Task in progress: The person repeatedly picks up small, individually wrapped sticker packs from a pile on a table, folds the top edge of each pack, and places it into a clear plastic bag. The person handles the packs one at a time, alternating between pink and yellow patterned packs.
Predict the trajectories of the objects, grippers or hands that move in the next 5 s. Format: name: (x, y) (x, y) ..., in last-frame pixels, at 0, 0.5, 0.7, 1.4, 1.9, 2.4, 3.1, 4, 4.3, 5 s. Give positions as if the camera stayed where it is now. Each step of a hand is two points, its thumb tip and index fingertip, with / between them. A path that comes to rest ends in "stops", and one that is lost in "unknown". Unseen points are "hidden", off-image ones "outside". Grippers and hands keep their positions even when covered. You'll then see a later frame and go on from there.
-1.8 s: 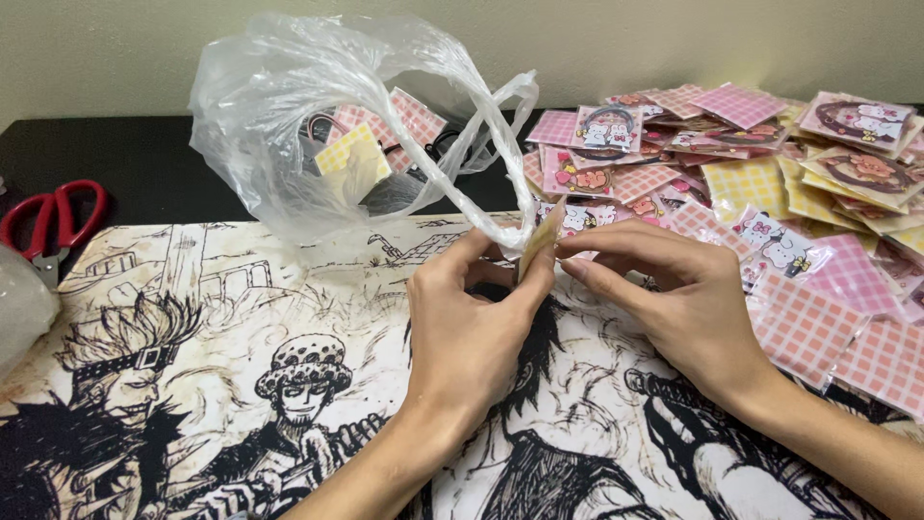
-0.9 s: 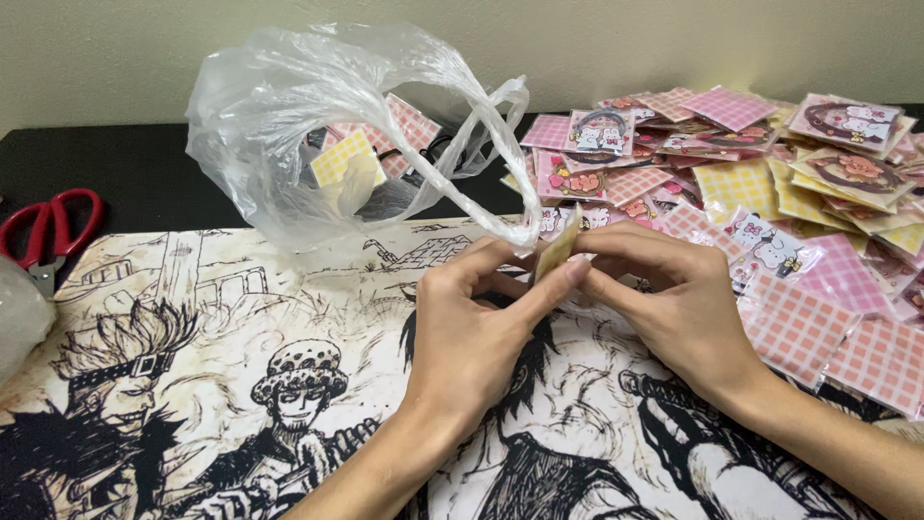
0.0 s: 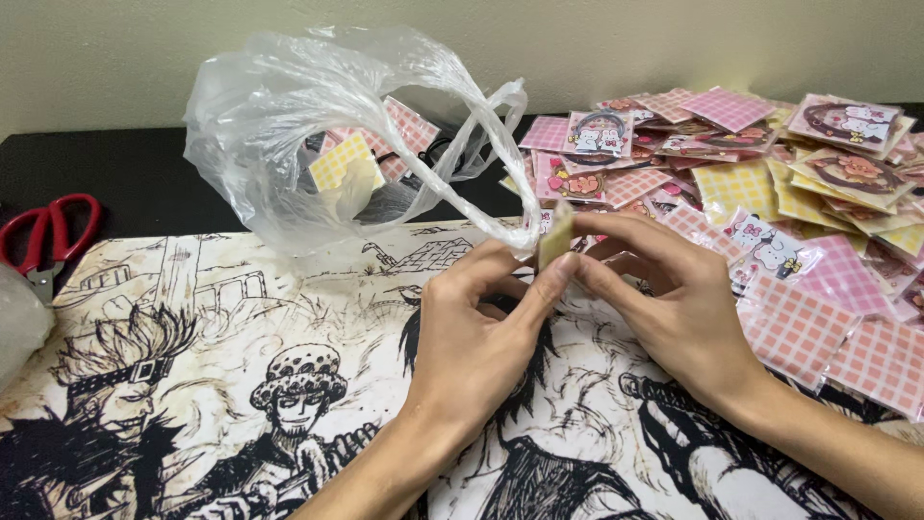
clear plastic bag: (335, 140) (335, 140) (335, 140) (335, 140) (335, 140) (335, 140) (335, 140) (335, 140) (349, 158) (337, 62)
yellow checkered pack: (554, 240) (559, 253) (558, 258) (559, 258) (549, 253) (555, 259) (551, 262) (551, 288) (428, 195) hidden
left hand: (572, 270)/(556, 276) (551, 263)/(554, 260) (540, 266)/(547, 257) (530, 261)/(535, 252) (516, 259)/(524, 244) (517, 258)/(523, 238) (516, 258)/(496, 205) (389, 235)/(455, 241) (418, 252)/(469, 252) (367, 137)/(459, 169)
right hand: (584, 271)/(575, 217) (592, 255)/(575, 221) (595, 258)/(587, 204) (622, 234)/(588, 234) (604, 239)/(583, 222) (582, 269)/(574, 274) (620, 231)/(585, 226) (576, 275)/(572, 308) (452, 176)/(460, 208) outside/(522, 490)

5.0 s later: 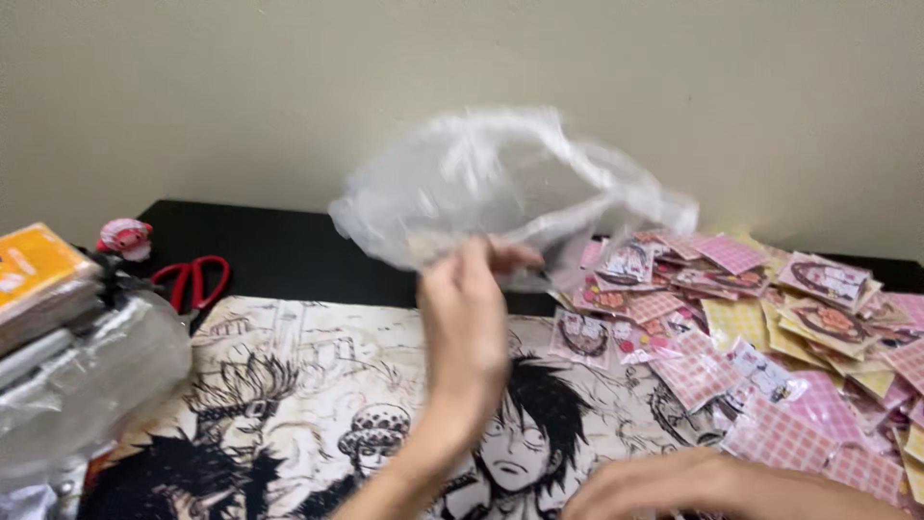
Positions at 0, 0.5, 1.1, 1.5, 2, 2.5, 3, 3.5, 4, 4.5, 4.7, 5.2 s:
clear plastic bag: (484, 195) (475, 200) (450, 185) (436, 196) (402, 184) (422, 191) (455, 189) (455, 185) (451, 179) (458, 178) (446, 168) (458, 175)
left hand: (476, 233)/(536, 261) (307, 93)/(411, 132) (381, 111)/(468, 112) (449, 137)/(529, 143) (523, 211)/(545, 187) (500, 236)/(477, 271) (515, 251)/(523, 176) (486, 253)/(506, 195) (455, 251)/(485, 193) (431, 238)/(469, 190) (393, 228)/(429, 178) (426, 242)/(455, 185)

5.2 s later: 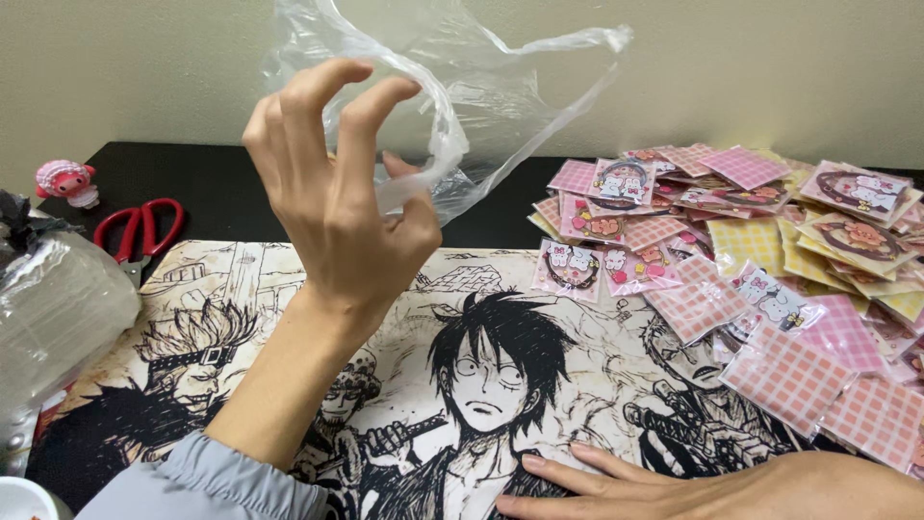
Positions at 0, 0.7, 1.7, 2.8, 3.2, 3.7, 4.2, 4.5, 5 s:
clear plastic bag: (419, 101) (412, 114) (401, 146) stops
peach checkered pack: (569, 269) (569, 269) (569, 269) (566, 259) (566, 260) (570, 260) (563, 254) (566, 256) (518, 266)
left hand: (377, 174)/(395, 100) (455, 195)/(407, 124) (633, 391)/(639, 359) (608, 357)/(603, 287) (572, 325)/(604, 263) (547, 314)/(608, 250) (554, 277)/(571, 219) (566, 270)/(569, 207) (534, 238)/(521, 199)
right hand: outside/(509, 505) outside outside outside outside outside/(559, 519) (596, 343)/(578, 339) (589, 281)/(580, 258) (551, 316)/(541, 302)

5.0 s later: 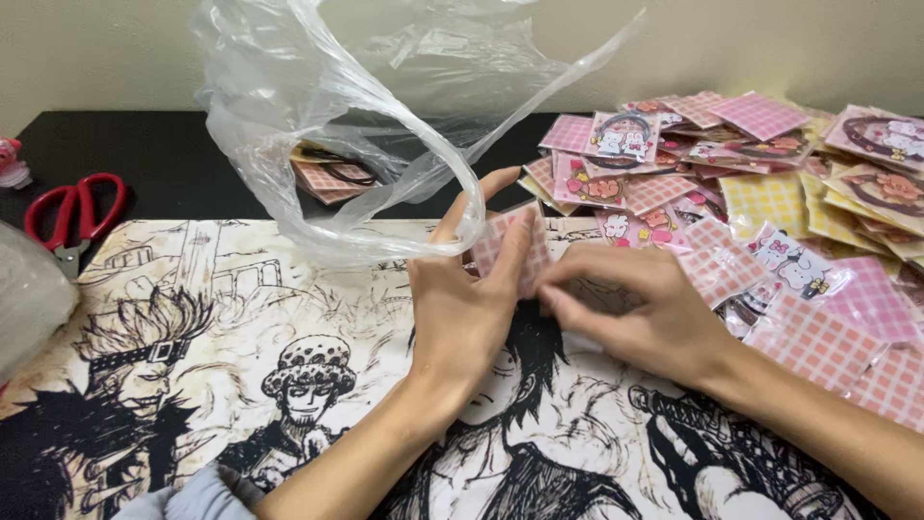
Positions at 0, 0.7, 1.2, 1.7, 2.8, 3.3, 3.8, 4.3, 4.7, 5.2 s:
peach checkered pack: (511, 250) (506, 236) (500, 238) (493, 236) (498, 239) (522, 219) (536, 217) (560, 223) (561, 225) (569, 229)
left hand: (529, 218)/(513, 173) (519, 243)/(495, 171) (512, 245)/(488, 172) (502, 237)/(482, 183) (510, 237)/(483, 174) (530, 224)/(524, 211) (553, 233)/(551, 230) (578, 255)/(566, 235) (577, 255)/(565, 235) (577, 260)/(564, 227)
right hand: (549, 304)/(538, 289) (545, 445)/(485, 404) outside/(463, 495) outside outside (566, 307)/(532, 296) (579, 252)/(572, 215) (583, 256)/(575, 211) (586, 250)/(574, 216) (595, 233)/(579, 209)

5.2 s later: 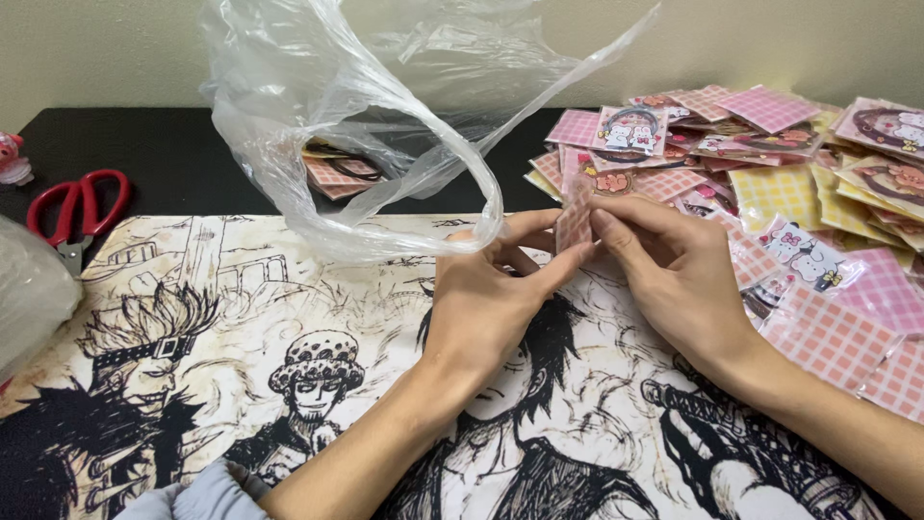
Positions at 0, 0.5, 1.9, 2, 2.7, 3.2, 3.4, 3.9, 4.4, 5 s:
clear plastic bag: (370, 116) (370, 116) (370, 116) (370, 116) (370, 116) (370, 116) (370, 116) (370, 116) (361, 136) (280, 104)
peach checkered pack: (575, 220) (564, 212) (561, 216) (550, 214) (556, 230) (557, 234) (557, 236) (579, 232) (430, 159) hidden
brown hair tie: hidden hidden (624, 194) (670, 196) (615, 257) (610, 275) hidden hidden hidden hidden
left hand: (582, 251)/(568, 218) (541, 233)/(538, 213) (531, 212)/(530, 198) (525, 209)/(520, 194) (537, 221)/(502, 160) (540, 223)/(510, 164) (538, 223)/(513, 172) (428, 203)/(496, 202) (432, 217)/(482, 209) (238, 48)/(325, 49)
right hand: (600, 225)/(583, 201) (626, 207)/(604, 185) (630, 205)/(609, 214) (710, 173)/(679, 181) (623, 206)/(587, 222) (601, 223)/(582, 242) (603, 229)/(586, 246) (623, 217)/(607, 203) (442, 119)/(436, 103) (600, 215)/(592, 202)

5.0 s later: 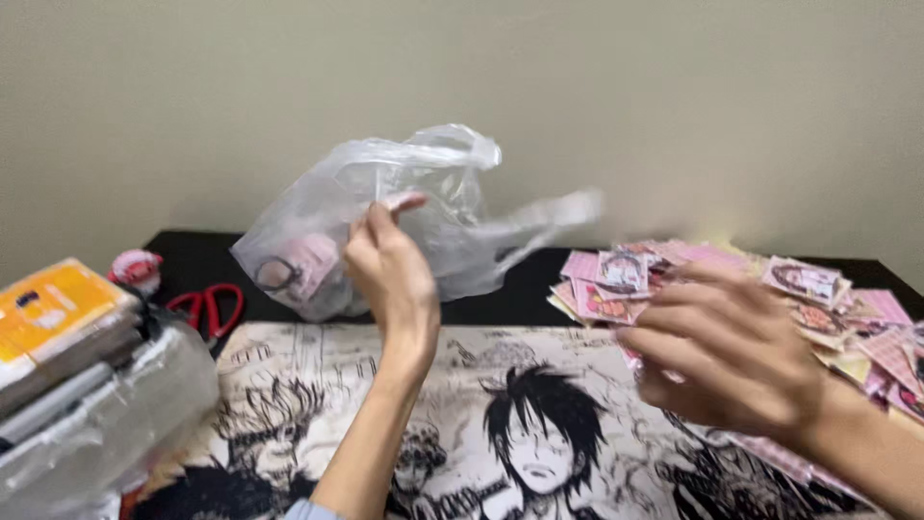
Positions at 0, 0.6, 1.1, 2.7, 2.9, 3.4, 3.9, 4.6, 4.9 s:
clear plastic bag: (378, 228) (399, 228) (402, 252) stops
pink checkered pack: hidden hidden (599, 336) (572, 342) (571, 344) (572, 344) (571, 341) (570, 329) (573, 331)
left hand: (367, 197)/(417, 192) (513, 230)/(496, 273) (590, 339)/(585, 347) (579, 353)/(583, 333) (579, 352)/(582, 330) (583, 352)/(586, 332) (580, 350)/(583, 328) (574, 335)/(581, 329) (578, 338)/(580, 335)
right hand: (622, 321)/(616, 311) (648, 367)/(611, 328) (627, 365)/(611, 336) outside outside outside outside (615, 450)/(584, 394) outside

